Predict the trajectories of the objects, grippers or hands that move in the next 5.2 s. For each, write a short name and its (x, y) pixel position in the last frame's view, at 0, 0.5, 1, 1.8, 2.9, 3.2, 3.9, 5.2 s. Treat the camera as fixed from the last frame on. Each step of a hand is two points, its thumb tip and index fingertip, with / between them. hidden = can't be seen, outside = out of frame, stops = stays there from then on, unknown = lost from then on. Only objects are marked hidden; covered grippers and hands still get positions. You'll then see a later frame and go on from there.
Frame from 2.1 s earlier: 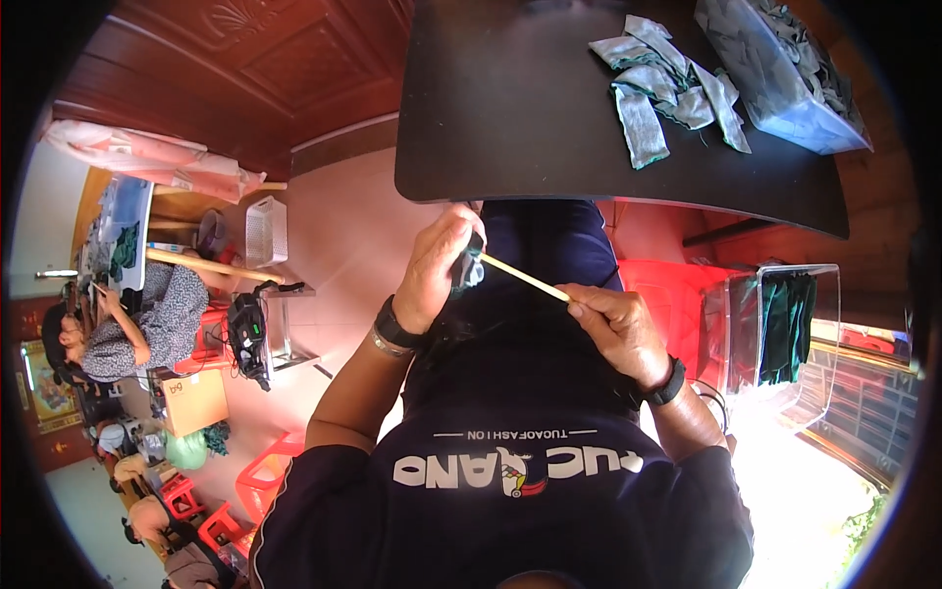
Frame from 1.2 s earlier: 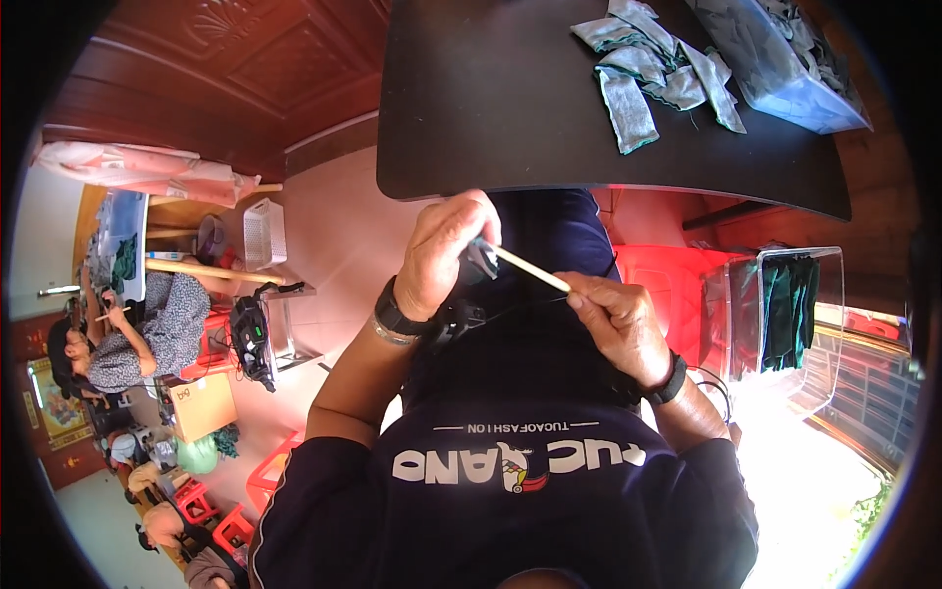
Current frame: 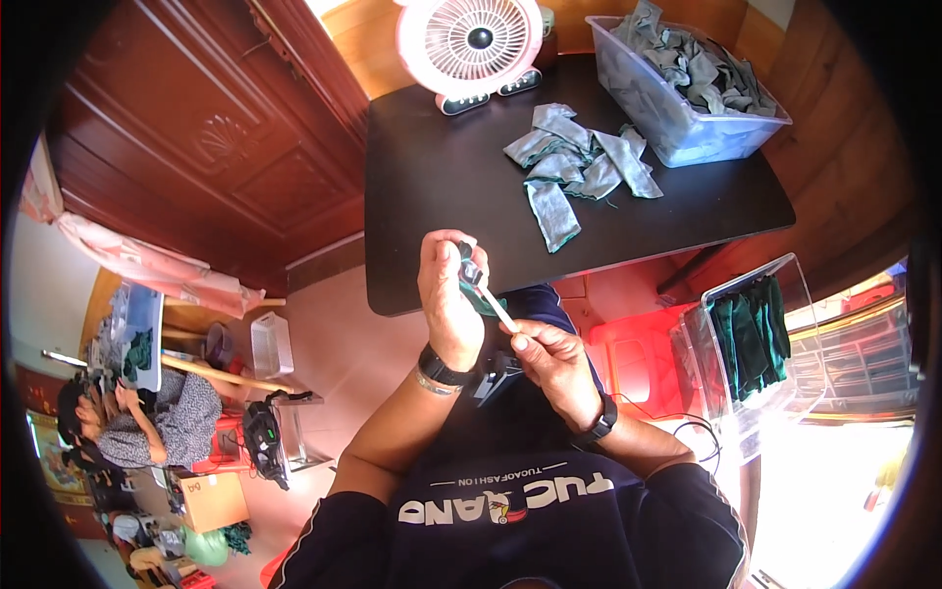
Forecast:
wooden stick: (500, 314) (503, 322) (513, 304) (495, 317) (494, 326) (495, 326) (491, 340) (485, 337)
green velvet fabric strip: (473, 280) (473, 274) (473, 276) (440, 293) (464, 277) (464, 297) (448, 318) (442, 318)
left hand: (437, 242)/(466, 240) (445, 240)/(480, 251) (447, 244)/(478, 257) (416, 251)/(446, 270) (464, 297)/(497, 301) (440, 293)/(459, 269) (401, 293)/(420, 296) (399, 301)/(413, 301)
right hand: (517, 339)/(505, 326) (524, 351)/(497, 355) (528, 326)/(525, 305) (525, 342)/(516, 327) (508, 346)/(496, 340) (508, 341)/(501, 339) (503, 355)/(495, 355) (501, 356)/(491, 366)

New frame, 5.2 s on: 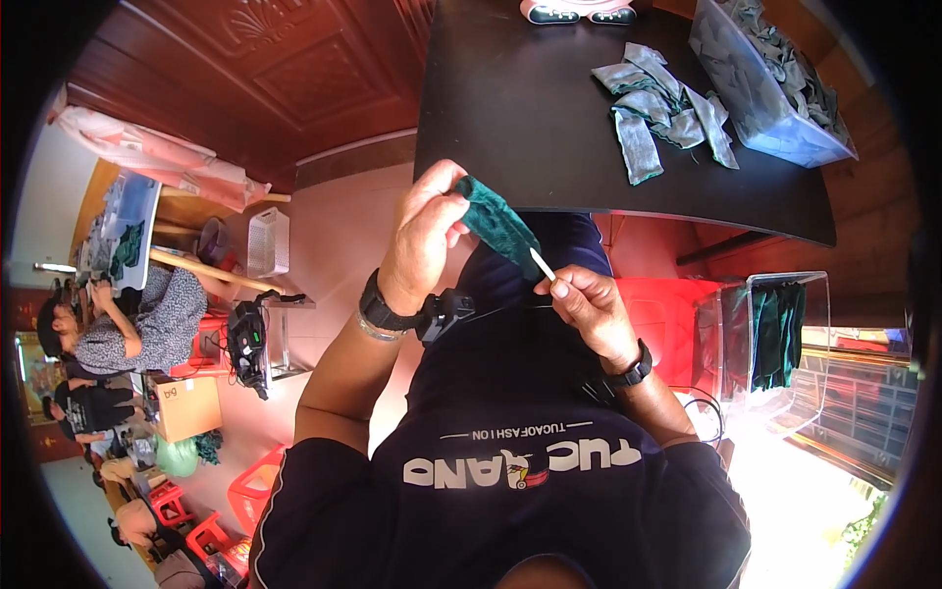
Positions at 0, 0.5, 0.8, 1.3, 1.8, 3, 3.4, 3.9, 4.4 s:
wooden stick: (539, 261) (542, 262) (535, 271) (542, 273) (545, 268) (538, 284) (542, 274) (549, 270) (550, 282)
green velvet fabric strip: (500, 228) (507, 210) (503, 230) (509, 227) (507, 219) (509, 238) (509, 241) (521, 231) (520, 245)
left hand: (460, 197)/(475, 201) (453, 215)/(467, 186) (469, 217)/(492, 184) (472, 202)/(490, 214) (478, 199)/(490, 199) (479, 228)/(495, 222) (475, 224)/(488, 217) (483, 207)/(500, 203) (496, 218)/(500, 234)
right hand: (554, 285)/(538, 295) (559, 282)/(539, 297) (554, 287)/(535, 303) (557, 284)/(541, 308) (561, 287)/(544, 300) (554, 294)/(541, 316) (554, 290)/(540, 298) (560, 282)/(545, 300) (558, 304)/(547, 298)

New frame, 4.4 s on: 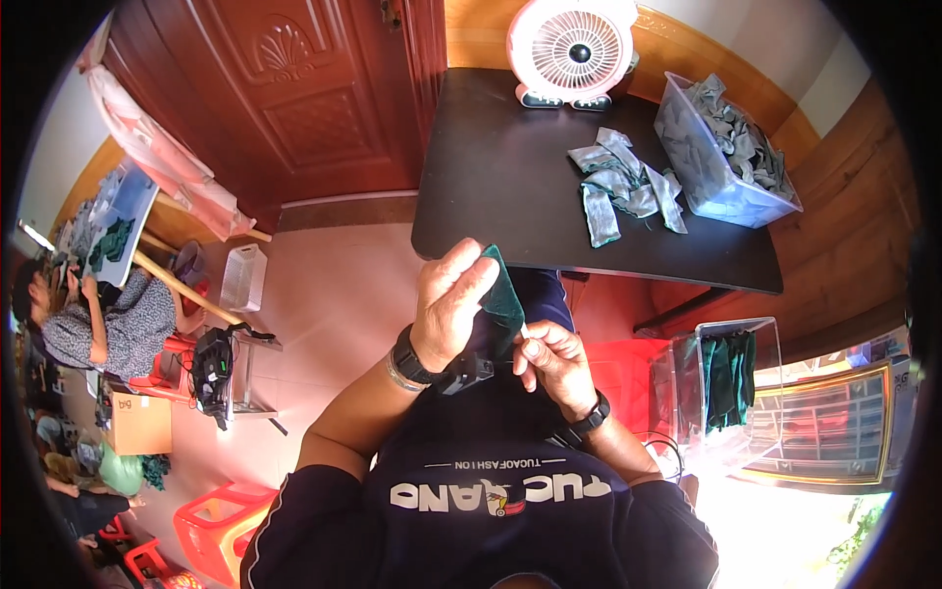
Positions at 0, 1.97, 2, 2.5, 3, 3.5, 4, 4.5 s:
wooden stick: (523, 328) (545, 302) (544, 301) (542, 304) (538, 300) (529, 307) (515, 307) (513, 297)
green velvet fabric strip: (502, 292) (520, 259) (518, 258) (515, 270) (509, 268) (510, 274) (505, 255) (493, 252)
left hand: (488, 264)/(489, 279) (479, 237)/(486, 234) (480, 237)/(487, 234) (486, 251)/(491, 265) (493, 267)/(491, 282) (482, 247)/(497, 230) (497, 247)/(496, 264) (480, 254)/(484, 231)
right hand: (529, 347)/(520, 343) (561, 322)/(566, 316) (560, 321)/(565, 315) (553, 323)/(561, 314) (546, 319)/(552, 313) (541, 320)/(529, 328) (532, 315)/(513, 335) (528, 315)/(513, 332)

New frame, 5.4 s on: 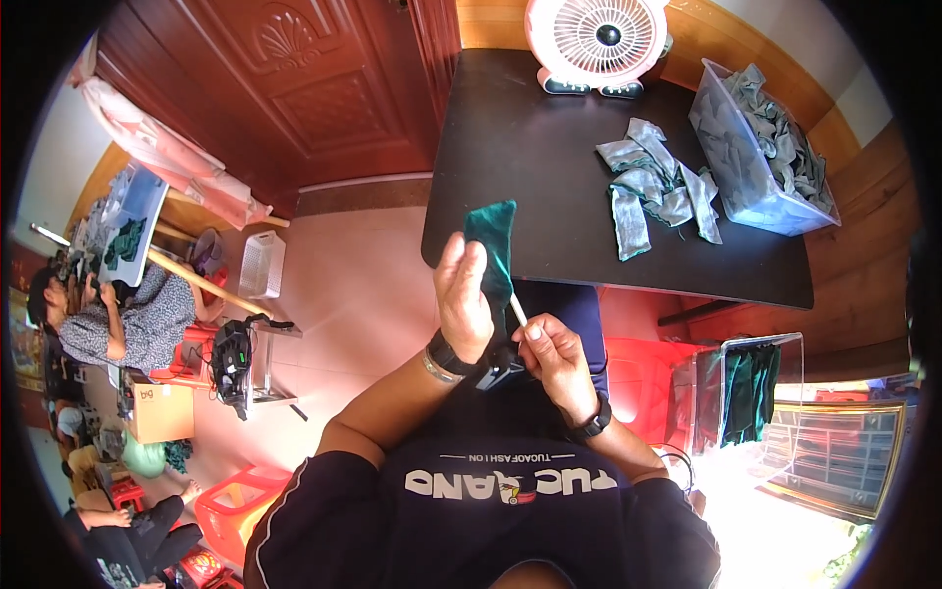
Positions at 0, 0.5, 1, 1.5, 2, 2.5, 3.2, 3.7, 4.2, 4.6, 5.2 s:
wooden stick: (517, 308) (515, 307) (529, 312) (518, 323) (527, 301) (539, 305) (525, 327) (530, 314) (527, 321) (516, 331) (526, 322)
green velvet fabric strip: (495, 258) (490, 262) (504, 272) (489, 279) (504, 254) (524, 257) (504, 290) (505, 271) (499, 280) (494, 291) (500, 286)
left hand: (475, 255)/(487, 254) (479, 265)/(479, 244) (469, 251)/(478, 224) (461, 256)/(461, 271) (499, 334)/(511, 321) (455, 298)/(465, 280) (488, 276)/(505, 270) (482, 270)/(496, 264) (463, 254)/(478, 249) (464, 269)/(475, 269) (469, 267)/(487, 266)
right hand: (533, 327)/(518, 343) (530, 325)/(516, 344) (541, 328)/(531, 338) (532, 335)/(516, 356) (541, 324)/(525, 343) (550, 323)/(535, 333) (539, 335)/(523, 355) (545, 326)/(527, 342) (539, 336)/(528, 347) (531, 342)/(519, 362) (532, 340)/(526, 347)

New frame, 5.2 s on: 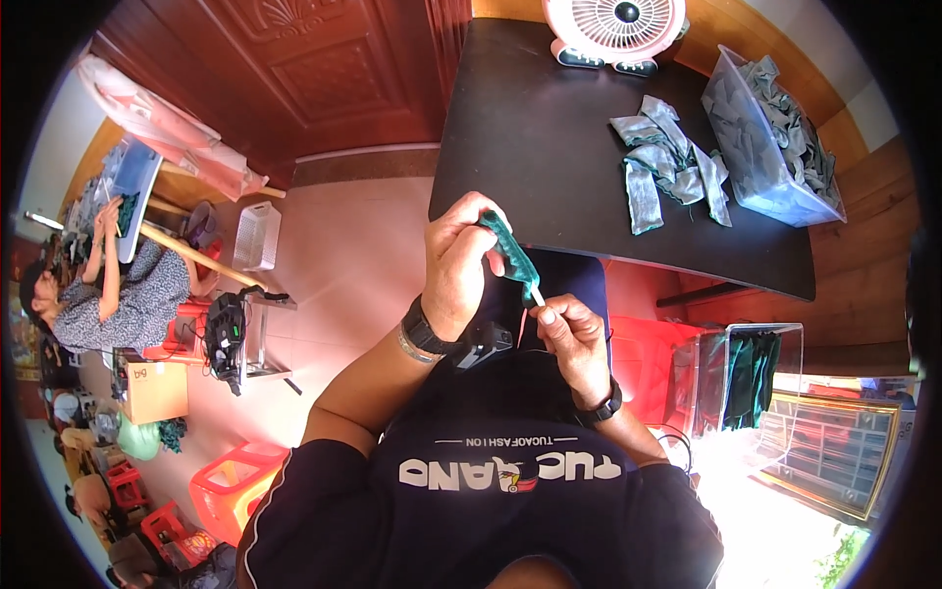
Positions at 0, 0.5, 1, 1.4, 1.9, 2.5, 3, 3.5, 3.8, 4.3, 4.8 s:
wooden stick: (536, 294) (530, 299) (527, 310) (534, 297) (524, 299) (522, 298) (524, 313) (524, 302) (526, 315) (571, 300) (531, 205)
green velvet fabric strip: (512, 255) (503, 255) (509, 275) (503, 264) (500, 266) (495, 265) (506, 285) (495, 270) (506, 291) (463, 257) (501, 293)
left hand: (482, 234)/(501, 233) (482, 224)/(499, 233) (494, 240)/(504, 250) (487, 235)/(492, 245) (487, 238)/(494, 248) (480, 236)/(489, 243) (495, 256)/(507, 264) (478, 241)/(490, 247) (490, 252)/(501, 263) (457, 225)/(466, 229) (509, 266)/(497, 276)
right hand: (542, 313)/(536, 320) (542, 320)/(530, 329) (539, 318)/(525, 338) (538, 318)/(540, 318) (534, 313)/(529, 329) (531, 313)/(527, 331) (535, 310)/(525, 338) (535, 311)/(527, 329) (537, 312)/(528, 336) (577, 320)/(584, 330) (516, 251)/(521, 252)

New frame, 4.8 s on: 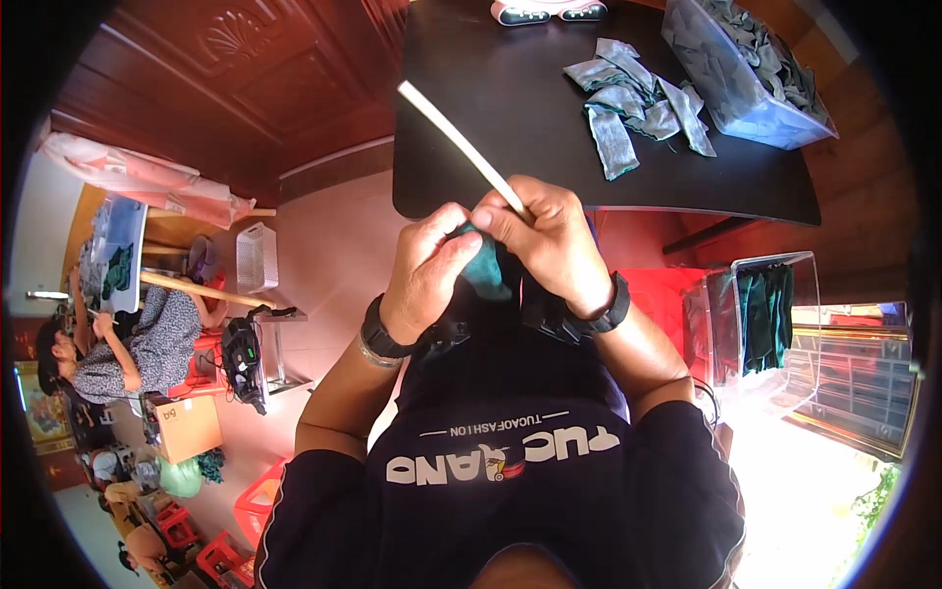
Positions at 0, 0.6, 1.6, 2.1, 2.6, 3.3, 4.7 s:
wooden stick: (486, 169) (508, 160) (532, 206) (746, 215) (849, 303) (849, 275) (594, 98)
green velvet fabric strip: (484, 265) (493, 248) (433, 218) (641, 223) (806, 300) (770, 305) hidden
grey inside-out fabric strip: (609, 137) (609, 137) (609, 137) (609, 137) (609, 137) (609, 137) (507, 191)
left hand: (477, 236)/(468, 248) (453, 224)/(480, 221) (349, 188)/(372, 185) (365, 192)/(386, 209) (377, 191)/(398, 208) (386, 198)/(409, 216) (496, 210)/(500, 215)
right hand: (478, 219)/(486, 219) (485, 194)/(488, 211) (508, 245)/(508, 245) (709, 247)/(705, 239) (830, 303)/(826, 305) (835, 286)/(832, 293) (575, 113)/(565, 130)

